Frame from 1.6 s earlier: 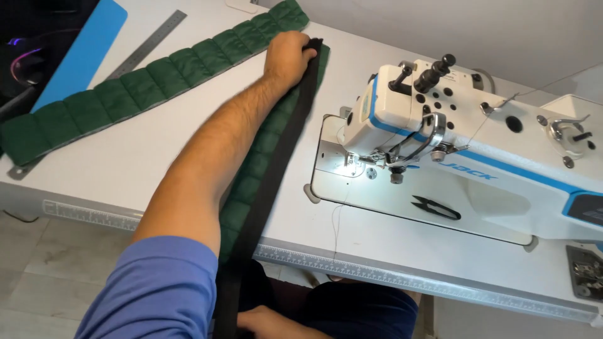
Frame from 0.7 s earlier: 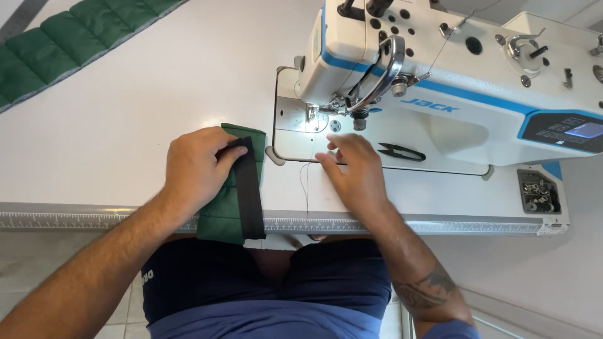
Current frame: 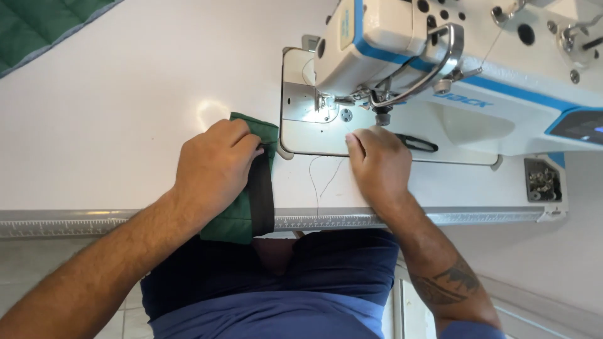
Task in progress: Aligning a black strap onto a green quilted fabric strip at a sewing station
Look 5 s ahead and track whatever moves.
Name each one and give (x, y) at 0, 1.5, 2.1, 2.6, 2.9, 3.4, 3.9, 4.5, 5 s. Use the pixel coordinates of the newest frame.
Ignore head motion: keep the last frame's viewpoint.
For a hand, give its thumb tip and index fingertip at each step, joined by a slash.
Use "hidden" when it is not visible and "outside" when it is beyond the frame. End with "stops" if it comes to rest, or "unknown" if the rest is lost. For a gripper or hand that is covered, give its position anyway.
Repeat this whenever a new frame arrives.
green quilted fabric strip: (236, 209) (251, 207) (280, 222) (287, 224) (294, 225) (290, 189) (295, 187) (294, 210) (295, 208)
black strap: (262, 196) (292, 194) (311, 207) (313, 198) (316, 195) (316, 189) stops
left hand: (252, 146)/(250, 147) (308, 149)/(300, 139) (293, 152)/(321, 112) (293, 160)/(313, 108) (294, 165)/(308, 107) (312, 101)/(308, 88) (260, 41)/(273, 20) (296, 161)/(295, 155) (308, 155)/(312, 136)
right hand: (348, 135)/(357, 143) (327, 200)/(317, 185) (310, 193)/(303, 184) (321, 185)/(314, 181) (319, 178)/(312, 178) (321, 177)/(315, 174) (321, 182)/(315, 172) (324, 182)/(316, 168) (324, 174)/(315, 163)

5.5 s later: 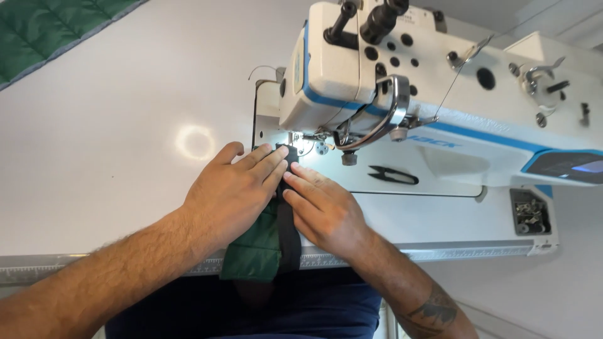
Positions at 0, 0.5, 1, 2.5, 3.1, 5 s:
green quilted fabric strip: (256, 247) (255, 233) (253, 224) (255, 203) (252, 252) (248, 250)
left hand: (265, 186)/(282, 161) (271, 174)/(280, 141) (270, 171)/(277, 139) (275, 241)/(256, 189) (288, 185)/(291, 165) (284, 187)/(286, 163)
right hand: (293, 203)/(285, 192) (290, 187)/(282, 174) (289, 191)/(280, 176) (282, 223)/(271, 206) (312, 247)/(280, 225) unknown

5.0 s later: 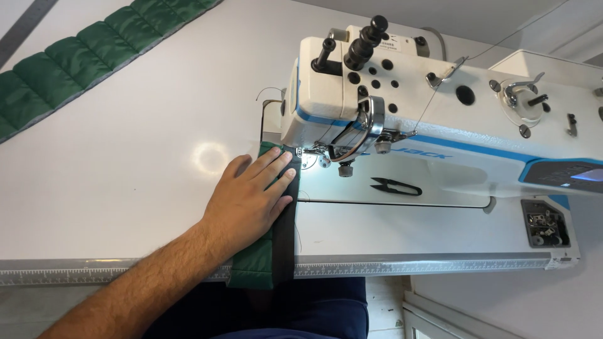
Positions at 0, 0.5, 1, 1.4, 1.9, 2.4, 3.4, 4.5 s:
green quilted fabric strip: (254, 256) (255, 261) (260, 258) (260, 253) (261, 252) (263, 254) (268, 250) (267, 225)
black strap: (285, 235) (284, 235) (289, 234) (289, 234) (290, 230) (292, 232) (297, 227) (296, 223)
left hand: (289, 197)/(291, 174) (291, 198)/(292, 175) (292, 196)/(294, 173) (295, 197)/(300, 179) (294, 193)/(298, 175) (296, 196)/(299, 176) (285, 208)/(290, 175) (304, 287)/(301, 282)

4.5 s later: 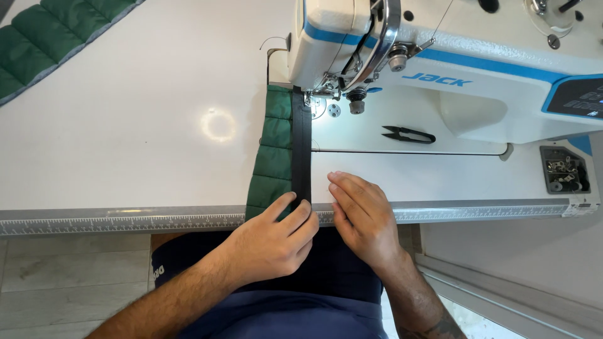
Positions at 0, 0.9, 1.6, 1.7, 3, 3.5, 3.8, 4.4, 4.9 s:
green quilted fabric strip: (272, 174) (275, 169) (277, 164) (278, 164) (273, 190) (276, 169) (276, 138) (276, 155) (275, 138)
black strap: (301, 171) (300, 184) (301, 169) (302, 168) (298, 172) (300, 162) (301, 151) (301, 164) (299, 156)
left hand: (311, 231)/(308, 228) (265, 212)/(279, 203) (296, 199)/(297, 197) (299, 201)/(301, 202) (285, 174)/(293, 152) (285, 140)/(292, 120) (286, 189)/(300, 173) (312, 213)/(300, 225) (282, 193)/(290, 174)
right hand: (336, 199)/(330, 188) (300, 273)/(297, 264) (320, 226)/(320, 214) (314, 191)/(311, 179) (304, 186)/(301, 168) (309, 153)/(302, 134) (318, 200)/(311, 186) (312, 208)/(314, 186) (315, 214)/(295, 204)

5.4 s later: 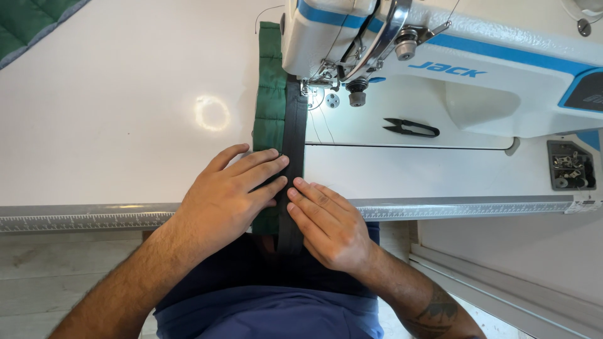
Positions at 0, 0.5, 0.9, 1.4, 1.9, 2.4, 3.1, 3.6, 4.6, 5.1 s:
green quilted fabric strip: (269, 134) (271, 119) (273, 119) (271, 109) (272, 116) (272, 105) (273, 130) (272, 112) (273, 87) (273, 93)
black strap: (295, 151) (295, 144) (297, 142) (298, 145) (297, 152) (297, 144) (297, 129) (295, 153) (297, 123) (299, 144)
left hand: (279, 195)/(284, 179) (285, 173)/(287, 159) (278, 151)/(287, 133) (278, 185)/(288, 152) (276, 194)/(285, 163) (273, 171)/(285, 137) (275, 130)/(285, 93) (274, 194)/(284, 151) (278, 134)/(285, 99) (277, 187)/(286, 136)
right hand: (307, 217)/(289, 206) (302, 196)/(293, 186) (306, 161)/(295, 154) (295, 208)/(291, 205) (300, 230)/(292, 222) (311, 206)/(289, 193) (314, 165)/(291, 153) (304, 225)/(286, 208) (318, 154)/(289, 141) (306, 219)/(293, 204)

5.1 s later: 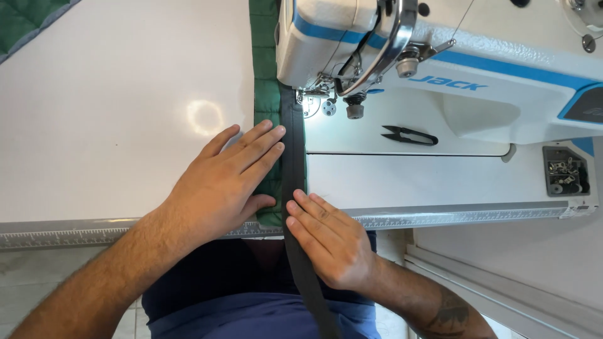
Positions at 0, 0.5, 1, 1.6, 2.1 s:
green quilted fabric strip: (267, 104) (266, 103) (265, 84) (262, 47) (264, 60)
black strap: (294, 155) (294, 156) (294, 137) (290, 116) (291, 120)
left hand: (271, 199)/(280, 146) (270, 200)/(281, 159) (267, 170)/(281, 129) (269, 137)/(279, 90) (283, 172)/(286, 149)
right hand: (303, 236)/(288, 219) (305, 240)/(290, 223) (305, 202)/(289, 190) (303, 169)/(287, 159) (296, 205)/(282, 192)

